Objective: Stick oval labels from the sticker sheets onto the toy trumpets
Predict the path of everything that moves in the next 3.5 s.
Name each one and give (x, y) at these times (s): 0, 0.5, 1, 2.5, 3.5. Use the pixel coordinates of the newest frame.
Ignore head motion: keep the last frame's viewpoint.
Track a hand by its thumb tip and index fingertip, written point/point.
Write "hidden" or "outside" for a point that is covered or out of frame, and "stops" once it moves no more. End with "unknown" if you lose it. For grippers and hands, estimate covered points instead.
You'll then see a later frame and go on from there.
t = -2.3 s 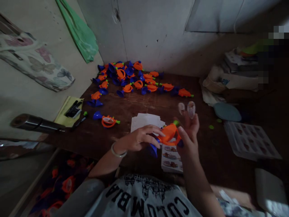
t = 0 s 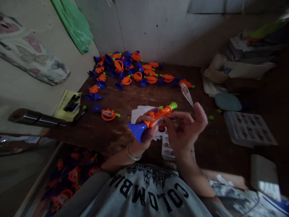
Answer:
orange and blue toy trumpet: (154, 118) (156, 116) (158, 119) (156, 120) (103, 86)
oval label: (187, 95) (183, 92) hidden (157, 123) (103, 86)
white backing sheet: (141, 113) (141, 113) (141, 113) (141, 113) (145, 118)
left hand: (157, 127)/(152, 121) (155, 122)/(152, 113) (161, 127)/(155, 107) (157, 129)/(154, 115) (152, 140)/(146, 118)
right hand: (163, 119)/(194, 104) (169, 115)/(196, 94) (162, 136)/(176, 116) (162, 120)/(162, 118) (149, 113)/(151, 105)

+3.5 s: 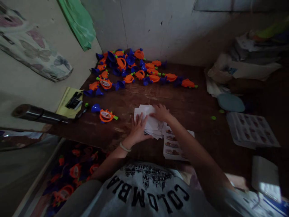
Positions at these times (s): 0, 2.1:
white backing sheet: (147, 117) (154, 119)
left hand: (153, 138)/(148, 116) (159, 131)/(163, 123)

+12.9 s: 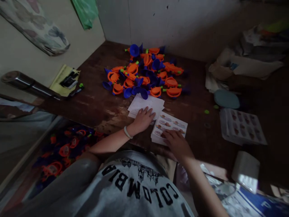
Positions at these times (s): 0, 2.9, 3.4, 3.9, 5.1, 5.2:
printed sticker sheet: (171, 128) (158, 111) (159, 110) (161, 109) (154, 122) (152, 120)
right hand: (168, 142)/(162, 134) (165, 115)/(163, 112) unknown

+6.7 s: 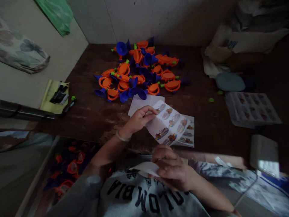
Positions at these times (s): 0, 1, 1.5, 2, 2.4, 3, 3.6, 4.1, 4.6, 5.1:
orange and blue toy trumpet: (154, 89) (159, 105) (156, 110) (152, 115) (151, 119) (152, 119) (152, 118) (150, 118) (149, 117) (154, 113)
printed sticker sheet: (166, 124) (182, 111) stops
oval label: (147, 169) (198, 94) (163, 105) (176, 95) (187, 95) (191, 95) (187, 97) (187, 92) (189, 90) (173, 105)
oval label: hidden (179, 131) (156, 147) (158, 131) (157, 122) (156, 122) (155, 122) (154, 121) (153, 119) hidden
left hand: (157, 115)/(157, 115) (132, 97)/(139, 98) unknown
right hand: (154, 171)/(149, 172) (187, 129)/(210, 101) (173, 144)/(181, 110) (169, 124)/(186, 103) (166, 120)/(197, 102) (165, 121)/(198, 105) (164, 121)/(198, 106) (163, 117)/(195, 101) (165, 112)/(197, 97) unknown

